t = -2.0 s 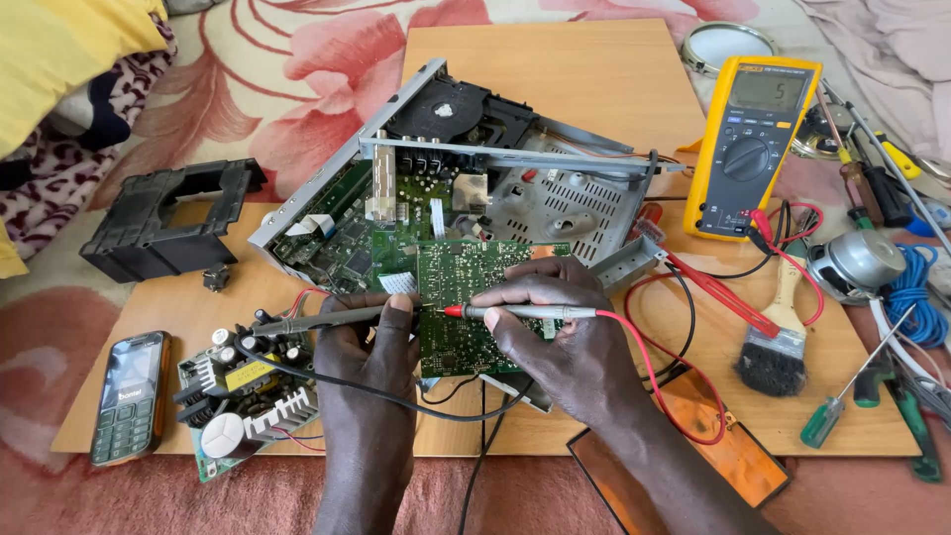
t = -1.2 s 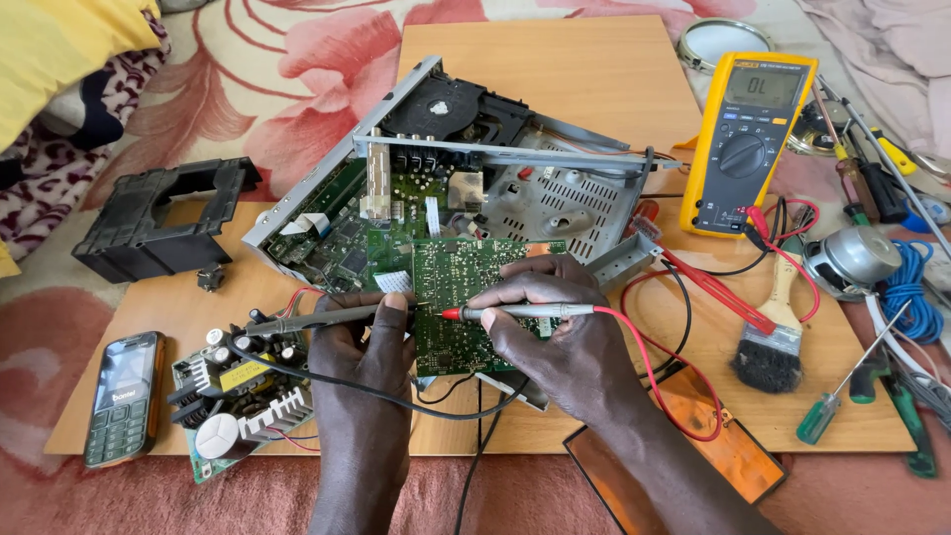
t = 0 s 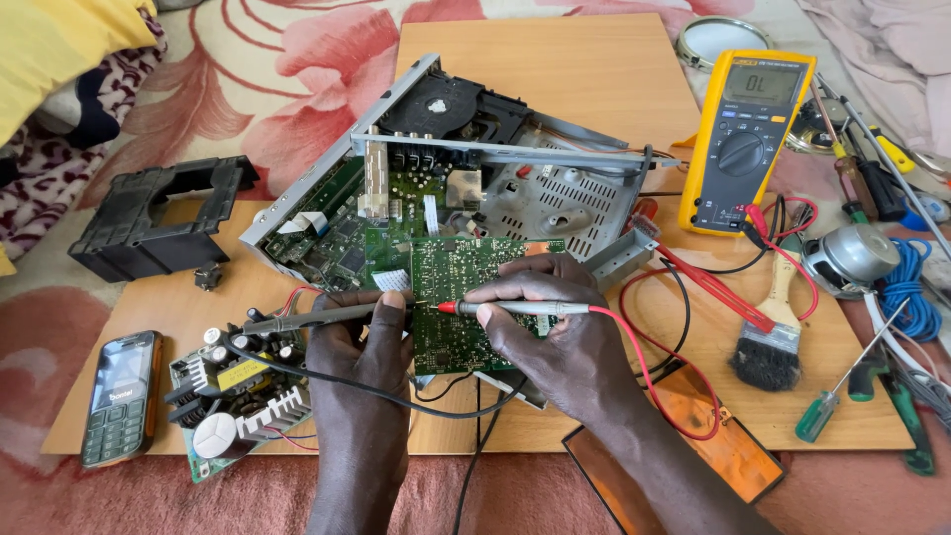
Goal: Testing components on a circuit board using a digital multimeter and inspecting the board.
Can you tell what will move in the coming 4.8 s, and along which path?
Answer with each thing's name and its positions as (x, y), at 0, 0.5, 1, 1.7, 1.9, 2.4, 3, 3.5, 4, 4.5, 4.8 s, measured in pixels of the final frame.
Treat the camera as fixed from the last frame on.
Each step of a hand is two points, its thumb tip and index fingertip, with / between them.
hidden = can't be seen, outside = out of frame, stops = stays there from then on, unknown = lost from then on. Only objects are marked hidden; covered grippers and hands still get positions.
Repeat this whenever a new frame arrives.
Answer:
green circuit board: (486, 305) (487, 304) (495, 301) (495, 294) (494, 293) (517, 281) (513, 287) (523, 290) (527, 293) (531, 296) (554, 281)
red multimeter probe: (516, 308) (516, 307) (561, 280) (581, 267) (593, 258) (679, 232) (639, 246) (619, 266) (579, 284) (601, 266) (613, 282)
black multimeter probe: (330, 317) (331, 316) (318, 319) (318, 318) (330, 320) (358, 319) (353, 320) (361, 308) (386, 304) (416, 284) (412, 288)
left hand: (389, 292)/(385, 304) (391, 292)/(386, 305) (353, 290)/(370, 303) (363, 292)/(374, 295) (370, 291)/(378, 296) (388, 292)/(405, 296) (389, 291)/(400, 292) (399, 283)/(417, 289) (438, 285)/(439, 291) (453, 292)/(449, 286) (460, 281)/(466, 271)
right hand: (491, 315)/(474, 295) (486, 311)/(474, 293) (530, 281)/(510, 277) (569, 264)/(543, 263) (603, 259)/(582, 250) (696, 231)/(686, 241) (660, 248)/(627, 229) (600, 266)/(579, 252) (539, 284)/(531, 270) (575, 257)/(564, 244) (576, 281)/(566, 263)

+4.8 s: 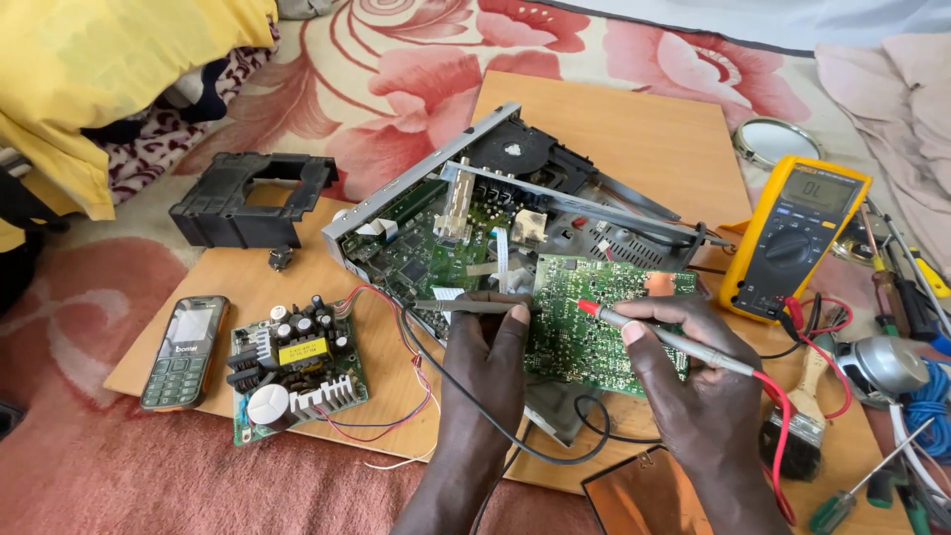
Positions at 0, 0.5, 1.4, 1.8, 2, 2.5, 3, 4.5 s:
red multimeter probe: (664, 337) (684, 337) stops
black multimeter probe: (470, 306) (470, 307) (472, 310) (470, 310) (470, 311) (475, 313) (489, 326) (484, 324)
left hand: (516, 308)/(521, 300) (518, 299)/(539, 295) (521, 305)/(538, 298) (517, 304)/(529, 302) (514, 306)/(513, 305) (525, 309)/(519, 309) (537, 316)/(520, 311) (529, 309)/(512, 307)
right hand: (630, 330)/(621, 312) (647, 326)/(638, 312) (653, 319)/(642, 307) (656, 320)/(643, 312) (661, 324)/(646, 317) (662, 325)/(647, 326) stops

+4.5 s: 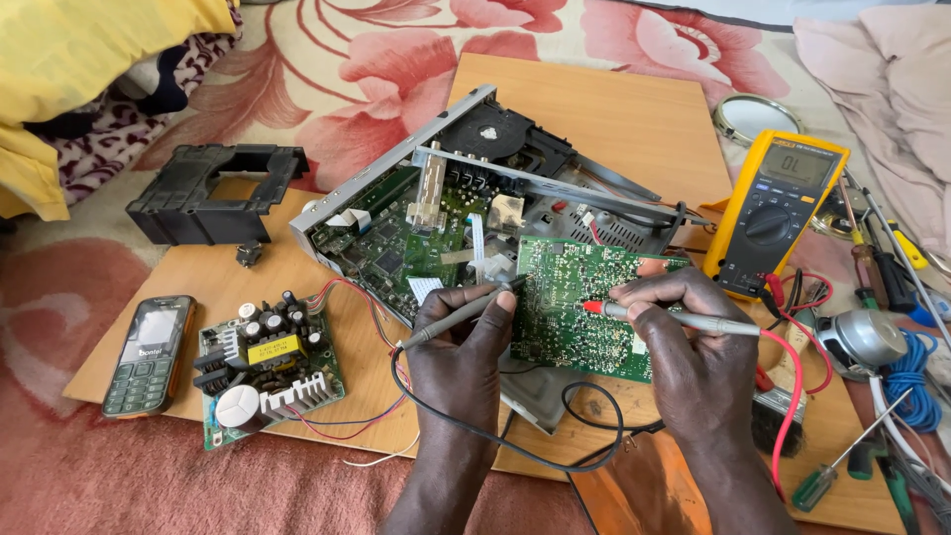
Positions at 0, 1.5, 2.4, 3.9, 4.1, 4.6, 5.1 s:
left hand: (507, 296)/(490, 294) (506, 295)/(491, 294) (508, 294)/(491, 294) (498, 296)/(484, 296) (498, 300)/(487, 300) (507, 313)/(498, 314) (510, 302)/(498, 304)

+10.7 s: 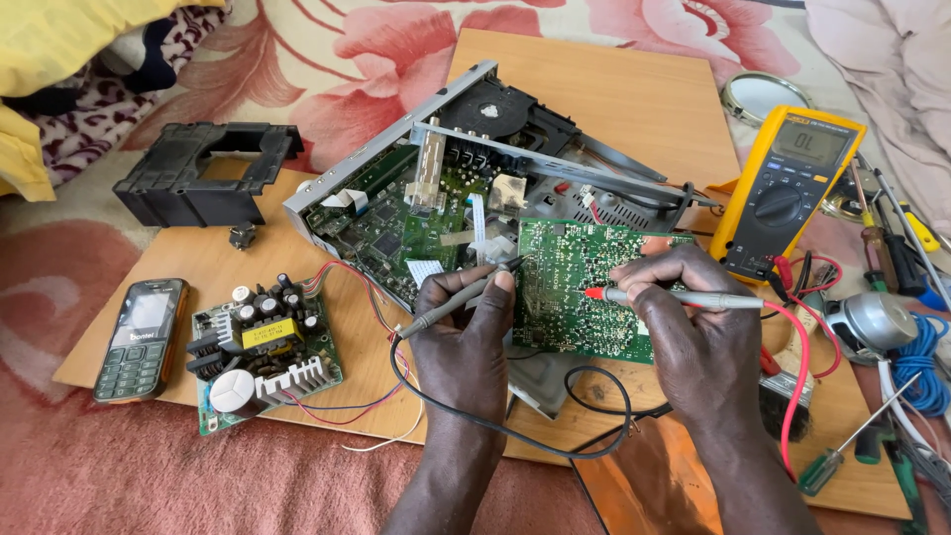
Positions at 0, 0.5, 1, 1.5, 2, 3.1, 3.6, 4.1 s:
left hand: (500, 276)/(488, 276) (500, 277)/(488, 277) (499, 278)/(484, 277) (507, 289)/(499, 294) stops

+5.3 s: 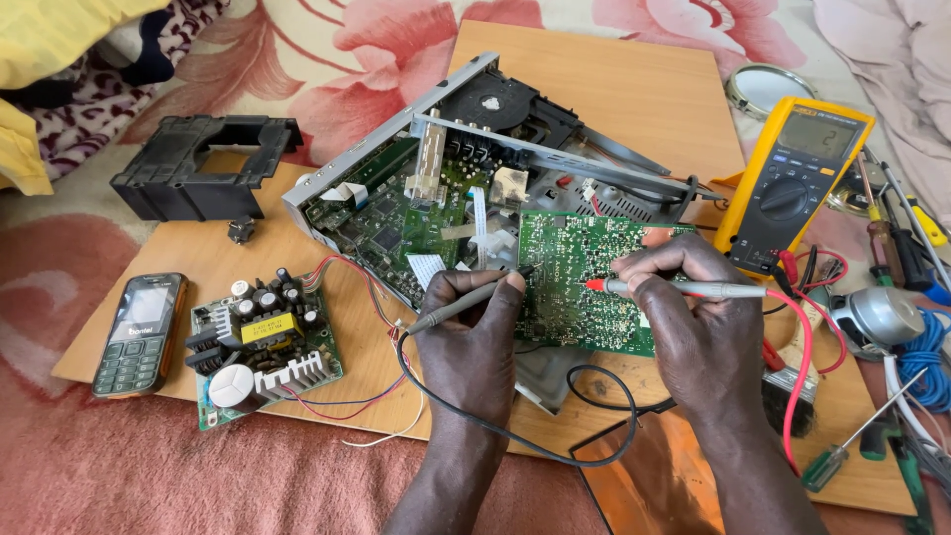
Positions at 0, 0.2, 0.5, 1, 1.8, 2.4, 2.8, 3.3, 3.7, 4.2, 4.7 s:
black multimeter probe: (467, 302) (467, 302) (467, 302) (467, 300) (458, 302) (466, 299) (465, 300) (454, 301) (447, 302) stops
left hand: (512, 279)/(499, 284) (513, 277)/(499, 284) (514, 279)/(498, 284) (511, 278)/(498, 283) (504, 277)/(488, 283) (510, 275)/(494, 278) (511, 274)/(496, 277) (501, 274)/(486, 278) (487, 276)/(474, 284) (485, 280)/(473, 285) (488, 287)/(478, 290)

